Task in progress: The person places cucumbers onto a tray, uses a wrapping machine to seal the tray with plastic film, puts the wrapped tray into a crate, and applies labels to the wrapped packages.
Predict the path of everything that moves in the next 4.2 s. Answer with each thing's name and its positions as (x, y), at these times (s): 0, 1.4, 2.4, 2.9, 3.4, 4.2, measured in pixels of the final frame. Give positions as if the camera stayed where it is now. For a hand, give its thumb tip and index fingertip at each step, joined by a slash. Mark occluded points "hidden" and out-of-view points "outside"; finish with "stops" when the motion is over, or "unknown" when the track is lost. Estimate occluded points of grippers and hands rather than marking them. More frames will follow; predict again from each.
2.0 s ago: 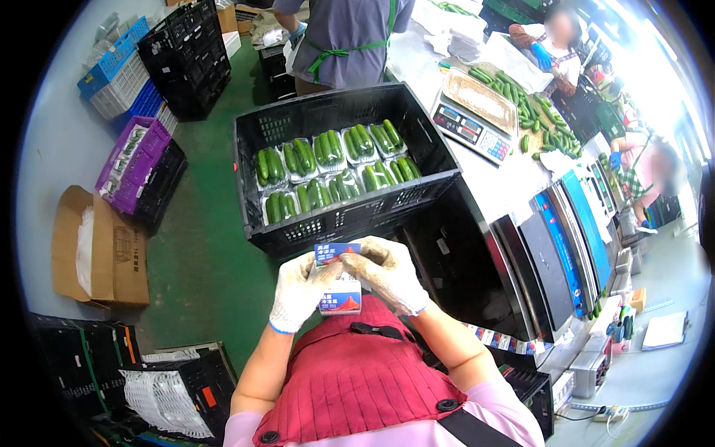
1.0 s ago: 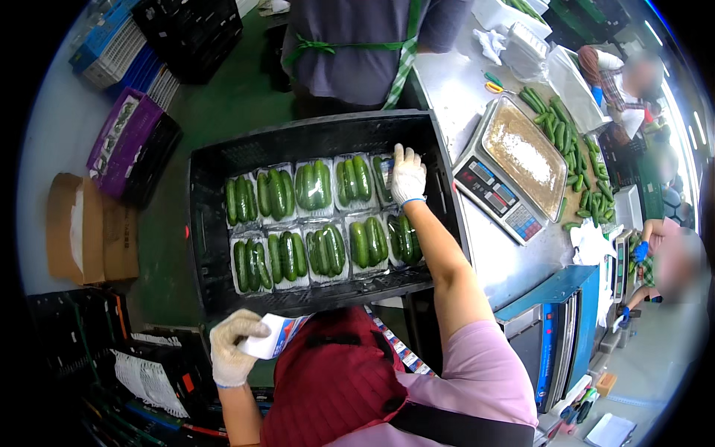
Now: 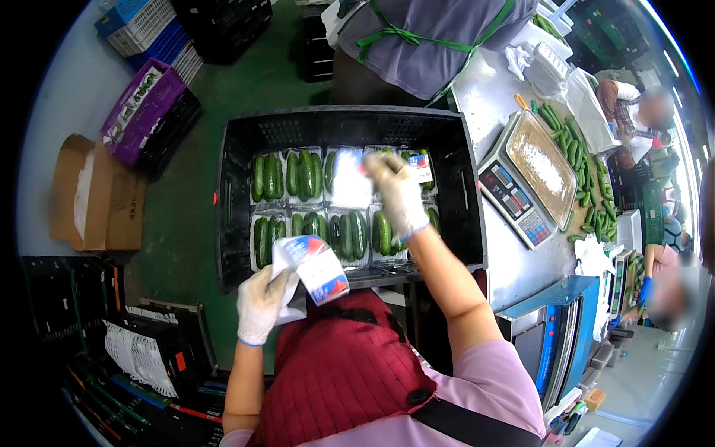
long strip of labels on white backing: (304, 268) (295, 274) (264, 293) (265, 291) (262, 290) (258, 306)
blue, red and white label: (351, 179) (382, 167) stops
blue, red and white label: hidden (306, 202) (340, 168) stops
blue, red and white label: hidden hidden (259, 280) (261, 281) (264, 283) (302, 173)
left hand: (284, 279)/(281, 274) (270, 277)/(272, 268) (256, 274)/(251, 262) (257, 268)/(247, 249) (256, 268)/(246, 248) (258, 313)/(249, 293)
right hand: (364, 167)/(364, 168) (315, 187)/(317, 188) (272, 270)/(268, 257) (260, 278)/(262, 268) (260, 267)/(260, 263) (315, 166)/(314, 155)

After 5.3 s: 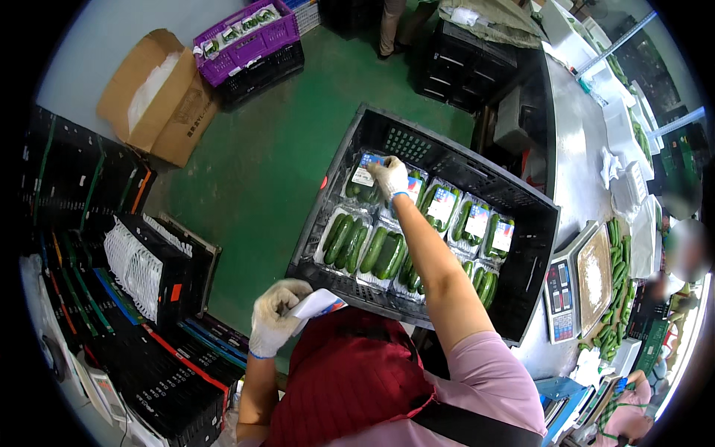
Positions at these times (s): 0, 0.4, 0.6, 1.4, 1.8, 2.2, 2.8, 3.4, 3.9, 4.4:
long strip of labels on white backing: (317, 305) (302, 303) (292, 303) (341, 329) (269, 395) (253, 395) (304, 341) (342, 340) (314, 357) (326, 377)
blue, red and white label: hidden hidden hidden (362, 331) (443, 208) (351, 236) (338, 243) (343, 247) stops
blue, red and white label: hidden hidden hidden hidden hidden hidden (309, 335) (343, 332) (437, 216) (378, 249)
left hand: (307, 313)/(299, 307) (288, 312)/(294, 299) (290, 306)/(285, 298) (315, 336)/(316, 316) (265, 398)/(255, 390) (273, 388)/(258, 385) (299, 333)/(303, 323) (341, 324)/(337, 305) (315, 349)/(309, 346) (331, 384)/(327, 375)
right hand: (366, 167)/(376, 167) (366, 212)/(365, 195) (311, 275)/(307, 258) (387, 319)/(390, 307) (459, 208)/(456, 205) (356, 232)/(362, 231) (346, 252)/(340, 242) (350, 336)/(348, 328) (450, 211)/(448, 209) (378, 246)/(390, 234)

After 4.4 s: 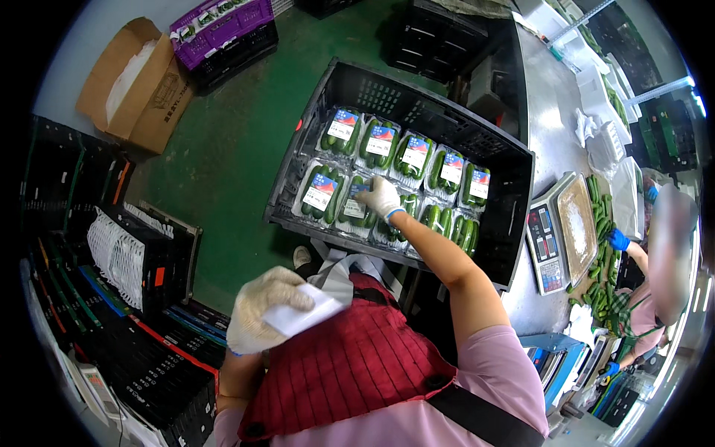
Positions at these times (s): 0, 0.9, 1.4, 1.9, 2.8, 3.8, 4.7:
long strip of labels on white backing: (304, 310) (369, 250) (343, 282) (355, 262) (363, 268) (378, 269) (361, 306)
blue, red and white label: hidden hidden hidden (372, 269) (436, 227) (443, 226) (443, 226)
blue, red and white label: hidden hidden hidden hidden hidden (381, 256) (463, 231)
left hand: (311, 320)/(305, 305) (336, 257)/(341, 244) (339, 281)/(337, 272) (358, 262)/(354, 249) (350, 257)/(354, 247) (359, 254)/(375, 233) (364, 311)/(362, 302)
right hand: (357, 197)/(368, 186) (431, 195)/(428, 193) (404, 209)/(416, 209) (374, 272)/(369, 247) (431, 222)/(446, 205) (394, 252)/(388, 245) (463, 227)/(474, 218)

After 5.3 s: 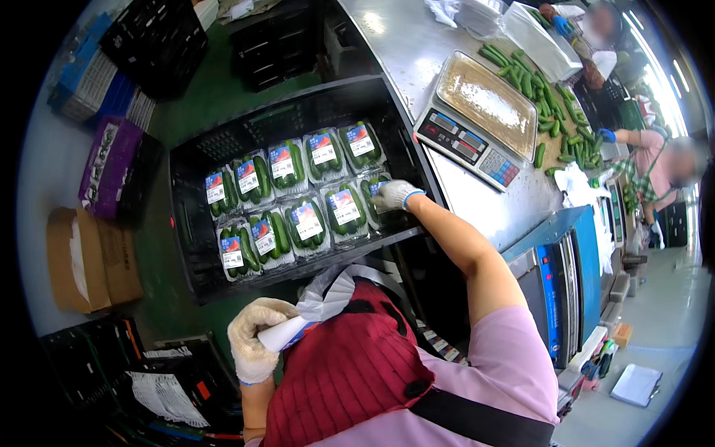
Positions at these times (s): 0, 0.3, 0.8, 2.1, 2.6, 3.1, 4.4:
long strip of labels on white backing: (287, 332) (304, 320) (358, 381) outside (480, 443) outside outside
blue, red and white label: hidden (311, 324) (366, 387) (480, 426) stops
blue, red and white label: hidden hidden hidden hidden (475, 443) outside (461, 442)
left hand: (296, 324)/(279, 322) (301, 311)/(299, 302) (362, 377)/(367, 371) outside (483, 442)/(487, 441) (465, 440)/(461, 438) outside
right hand: (370, 200)/(381, 190) (342, 242)/(336, 232) (368, 394)/(375, 380) (477, 427)/(482, 432) (493, 442)/(494, 435) outside outside

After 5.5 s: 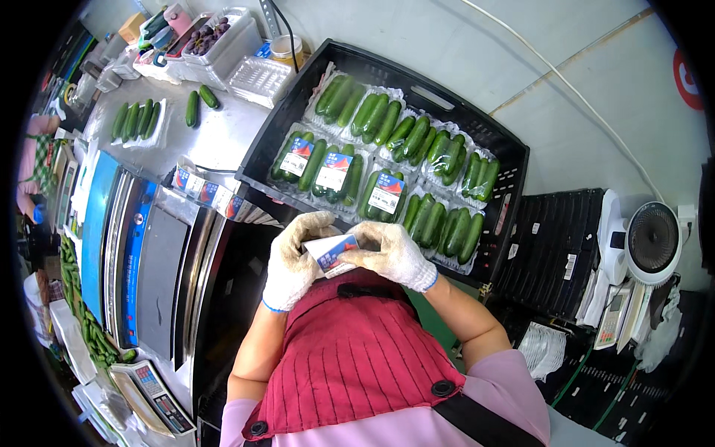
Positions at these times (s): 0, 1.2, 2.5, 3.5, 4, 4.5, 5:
long strip of labels on white backing: (325, 253) (350, 258) (343, 265) (350, 260) (348, 265) (342, 252) (331, 255)
blue, red and white label: (337, 254) (427, 220) stops
blue, red and white label: hidden (366, 261) (466, 230) stops
blue, red and white label: hidden hidden hidden (357, 257) (479, 168) (483, 172) (483, 172)
blue, red and white label: hidden hidden hidden hidden hidden (361, 252) (346, 253)
left hand: (332, 245)/(333, 228) (344, 263)/(336, 254) (346, 274)/(342, 265) (339, 252)/(348, 225) (355, 265)/(342, 264) (340, 257)/(337, 245) (334, 244)/(332, 231)
right hand: (344, 260)/(345, 245) (427, 202)/(431, 202) (464, 223)/(478, 220) (371, 250)/(369, 240) (477, 168)/(489, 165) (392, 227)/(386, 193) (347, 249)/(345, 239)

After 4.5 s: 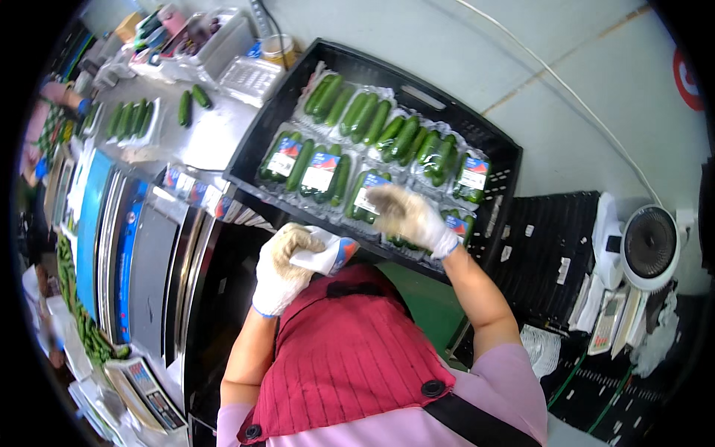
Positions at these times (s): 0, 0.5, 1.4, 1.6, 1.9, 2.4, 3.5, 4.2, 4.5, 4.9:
long strip of labels on white backing: (324, 254) (313, 257) (306, 254) (306, 252) (292, 250) (317, 265) (294, 247) (271, 248) (268, 244) (263, 253)
blue, red and white label: (341, 255) (326, 255) (441, 147) stops
blue, red and white label: hidden hidden hidden (311, 254) (301, 246) (406, 123) (399, 128) stops
blue, red and white label: hidden hidden hidden hidden hidden (329, 270) (281, 226) (364, 106) (346, 105) (346, 105)
left hand: (322, 259)/(319, 247) (316, 246)/(314, 233) (313, 269)/(307, 253) (303, 250)/(289, 248) (299, 242)/(291, 226) (301, 259)/(295, 253) (291, 238)/(291, 238) (268, 248)/(266, 240) (269, 243)/(260, 243) (258, 240)/(252, 222)
right hand: (376, 228)/(371, 194) (329, 251)/(327, 240) (444, 162)/(449, 153) (411, 167)/(417, 154) (310, 248)/(305, 231) (410, 118)/(415, 118) (302, 210)/(299, 203) (357, 120)/(363, 108) (327, 131)/(328, 119) (267, 227)/(264, 219)

